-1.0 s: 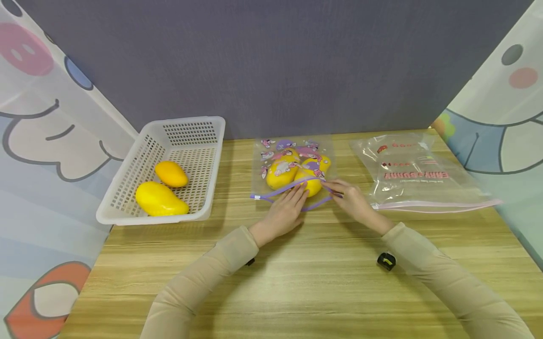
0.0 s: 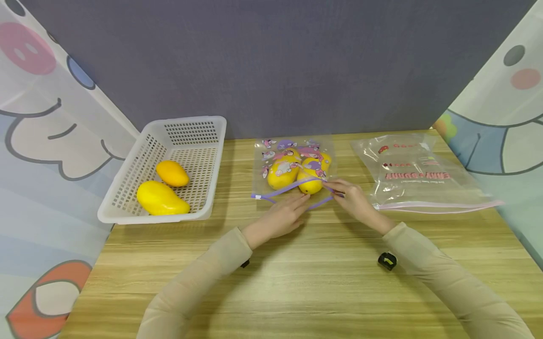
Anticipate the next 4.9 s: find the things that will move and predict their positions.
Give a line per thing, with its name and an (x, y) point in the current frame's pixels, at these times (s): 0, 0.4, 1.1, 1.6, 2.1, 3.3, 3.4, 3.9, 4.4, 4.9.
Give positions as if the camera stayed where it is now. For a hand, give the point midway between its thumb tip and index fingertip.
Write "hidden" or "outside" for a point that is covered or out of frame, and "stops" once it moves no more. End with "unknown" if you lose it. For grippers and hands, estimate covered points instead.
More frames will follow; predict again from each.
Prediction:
left hand: (306, 216) (291, 211) (261, 200) (255, 198) (254, 201) stops
right hand: (329, 190) (330, 190) (332, 191) (333, 190) (334, 192) (318, 193) (312, 194) (281, 197) (262, 199) (257, 200)

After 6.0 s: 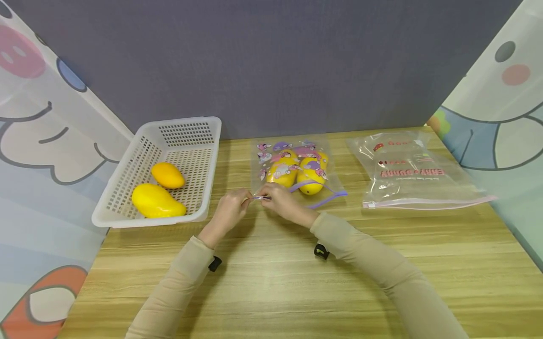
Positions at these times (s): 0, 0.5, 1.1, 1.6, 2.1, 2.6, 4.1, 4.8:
left hand: (248, 201) (246, 202) (246, 202) (249, 205) (246, 204) (243, 202) (234, 204) (236, 207)
right hand: (258, 200) (270, 200) (278, 201) (277, 201) (285, 200) (301, 199) (337, 196) (337, 188)

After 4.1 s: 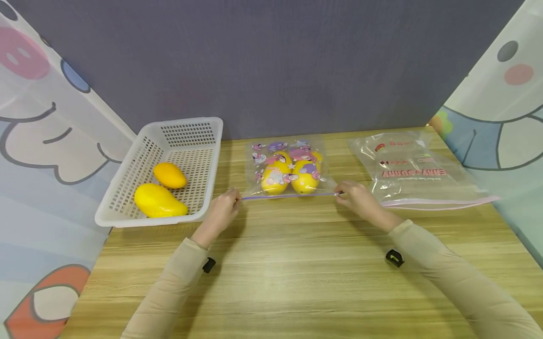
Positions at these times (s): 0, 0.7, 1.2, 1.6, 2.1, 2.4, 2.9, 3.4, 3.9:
cartoon-printed bag with purple zipper: (289, 169) (289, 170) (288, 170) (287, 170) (285, 170) (283, 167) (285, 162) (295, 155) (309, 136)
yellow mango: (305, 181) (305, 181) (305, 181) (305, 181) (299, 177) (294, 169) (301, 156) (319, 156) (334, 138)
left hand: (236, 203) (237, 207) (237, 209) (238, 212) (237, 214) (236, 214) (238, 216) (244, 221) (248, 223)
right hand: (339, 196) (338, 188) (336, 184) (329, 184) (323, 179) (316, 168) (319, 144) (320, 125) (340, 98)

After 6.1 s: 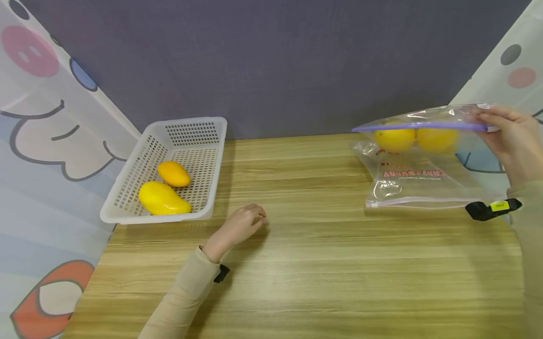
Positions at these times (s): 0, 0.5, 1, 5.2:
cartoon-printed bag with purple zipper: (421, 133) (427, 143) (428, 146) hidden
clear bag with pink zipper and red text: (412, 173) (412, 173) (412, 173) (308, 176)
left hand: (264, 223) (281, 213) (322, 201) (257, 206)
right hand: (489, 107) (508, 127) (506, 132) unknown

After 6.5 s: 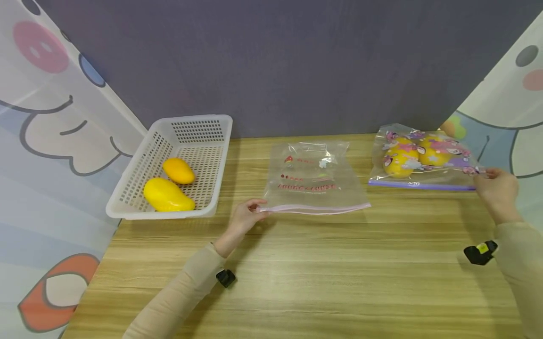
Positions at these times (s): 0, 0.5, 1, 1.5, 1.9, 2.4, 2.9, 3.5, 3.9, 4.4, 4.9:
left hand: (268, 211) (268, 211) (268, 211) (266, 211) (263, 210) (261, 211) (260, 211) (260, 211) (255, 209) (246, 202) (212, 178)
right hand: (492, 175) (493, 166) (455, 161) (420, 168) (401, 173) (369, 189) (346, 203) stops

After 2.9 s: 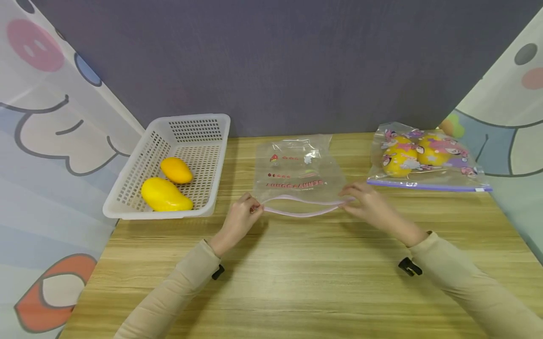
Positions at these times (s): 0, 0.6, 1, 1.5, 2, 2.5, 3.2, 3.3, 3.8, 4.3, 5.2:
left hand: (258, 211) (258, 211) (253, 209) (244, 202) (209, 178) (186, 160) (174, 151) (174, 150) (173, 154) (172, 160) (177, 162)

